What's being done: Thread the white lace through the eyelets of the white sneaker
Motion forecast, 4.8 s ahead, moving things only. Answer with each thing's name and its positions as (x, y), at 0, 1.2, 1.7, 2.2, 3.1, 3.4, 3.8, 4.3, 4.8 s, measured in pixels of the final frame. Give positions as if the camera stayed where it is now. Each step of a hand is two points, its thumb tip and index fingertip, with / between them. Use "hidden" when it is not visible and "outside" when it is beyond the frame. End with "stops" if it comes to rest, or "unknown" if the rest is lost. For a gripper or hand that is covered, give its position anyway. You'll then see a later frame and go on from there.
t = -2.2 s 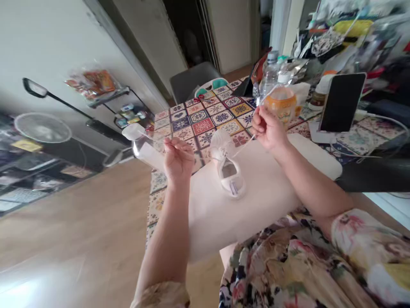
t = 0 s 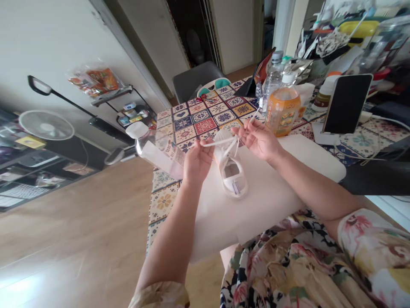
white shoelace: (229, 145) (227, 159) (228, 159) (227, 156) (226, 152) (226, 151) (228, 154) stops
left hand: (200, 137)/(201, 147) (217, 164)/(215, 164) (218, 168)/(216, 169) (216, 167)/(214, 168) (224, 155)/(223, 152) (228, 155)/(224, 149) (230, 158)/(224, 156) (227, 155)/(224, 151) (226, 153)/(224, 151)
right hand: (247, 124)/(245, 132) (235, 155)/(247, 162) (245, 167)/(245, 165) (236, 151)/(233, 153) (226, 154)/(228, 150) (225, 159)/(226, 154) (227, 148)/(232, 147) (226, 156)/(227, 156) (226, 160)/(225, 154)

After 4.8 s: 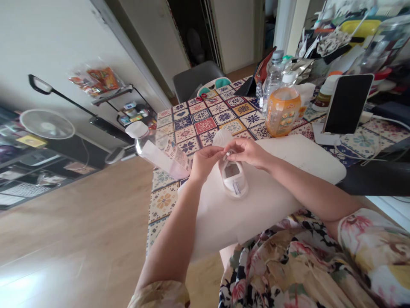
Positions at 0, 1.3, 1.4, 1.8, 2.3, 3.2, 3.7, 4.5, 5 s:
white shoelace: (226, 155) (225, 156) (227, 159) (235, 158) (225, 160) (228, 157) (228, 153) (228, 155) (226, 148)
left hand: (226, 153)/(224, 151) (221, 153)/(218, 154) (227, 162)/(223, 161) (228, 165)/(226, 161) (231, 165)/(228, 163) (171, 144)/(192, 145) (229, 153)/(228, 151) (229, 153)/(226, 152) (220, 146)/(214, 150)
right hand: (226, 160)/(225, 154) (232, 172)/(235, 162) (230, 168)/(236, 163) (280, 146)/(269, 152) (230, 163)/(230, 162) (260, 111)/(257, 120) (228, 157)/(227, 157) (229, 159)/(230, 157) (237, 144)/(238, 144)

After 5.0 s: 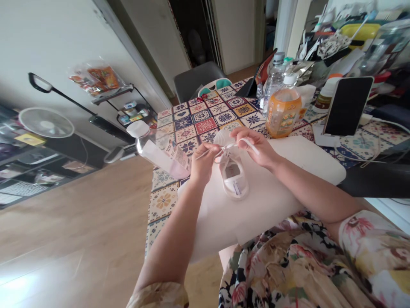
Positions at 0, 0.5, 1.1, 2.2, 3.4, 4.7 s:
white shoelace: (227, 148) (227, 152) (228, 159) (227, 153) (227, 155) (228, 159)
left hand: (221, 146)/(215, 150) (213, 152)/(214, 152) (221, 166)/(215, 172) (227, 158)/(224, 155) (230, 155)/(225, 154) (223, 152)/(222, 156)
right hand: (238, 144)/(239, 145) (245, 136)/(251, 140) (236, 162)/(244, 163) (226, 154)/(228, 153) (228, 156)/(227, 157) (232, 168)/(235, 170)

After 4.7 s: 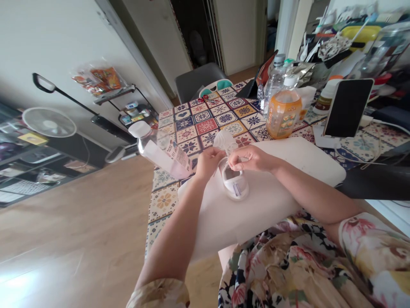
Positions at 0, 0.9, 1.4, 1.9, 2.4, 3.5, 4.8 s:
white shoelace: (229, 160) (228, 156) (224, 157) (242, 163) (235, 169) (230, 158) (232, 154)
left hand: (224, 153)/(222, 156) (220, 155)/(218, 161) (219, 153)/(216, 152) (232, 169)/(228, 162) (232, 167)/(226, 165) (191, 149)/(199, 157) (237, 157)/(232, 156)
right hand: (233, 169)/(235, 171) (230, 149)/(238, 157) (229, 161)/(231, 161) (262, 162)/(257, 161) (237, 165)/(235, 163) (249, 132)/(249, 143) (238, 149)/(240, 159)

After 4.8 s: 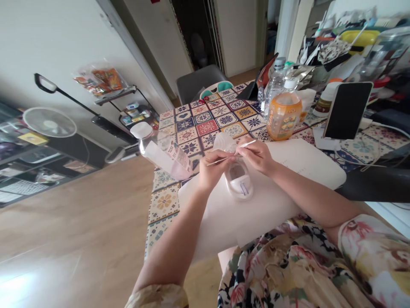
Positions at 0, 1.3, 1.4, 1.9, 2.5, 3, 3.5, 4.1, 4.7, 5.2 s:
left hand: (237, 159)/(233, 158) (230, 153)/(223, 155) (231, 153)/(224, 155) (202, 140)/(197, 152) (220, 155)/(214, 162) (221, 171)/(220, 172) (221, 160)/(222, 160) (234, 160)/(228, 153) (236, 160)/(227, 158) (232, 157)/(225, 156)
right hand: (239, 150)/(240, 161) (232, 159)/(229, 156) (233, 155)/(232, 158) (260, 117)/(262, 130) (242, 152)/(253, 158) (244, 167)/(247, 167) (237, 152)/(234, 153) (229, 161)/(229, 157) (230, 154)/(231, 157) (231, 160)/(229, 157)

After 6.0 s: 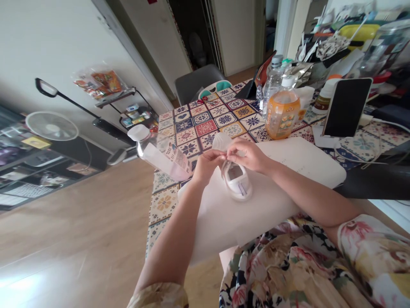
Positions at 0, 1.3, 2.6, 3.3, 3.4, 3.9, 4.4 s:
left hand: (227, 157)/(224, 157) (232, 171)/(227, 164) (214, 158)/(213, 158) (174, 160)/(198, 153) (173, 160)/(196, 156) (224, 166)/(222, 162) (235, 161)/(230, 161)
right hand: (227, 157)/(228, 158) (235, 170)/(240, 168) (233, 166)/(236, 163) (256, 127)/(254, 143) (264, 116)/(259, 136) (244, 134)/(243, 141) (235, 145)/(237, 153)

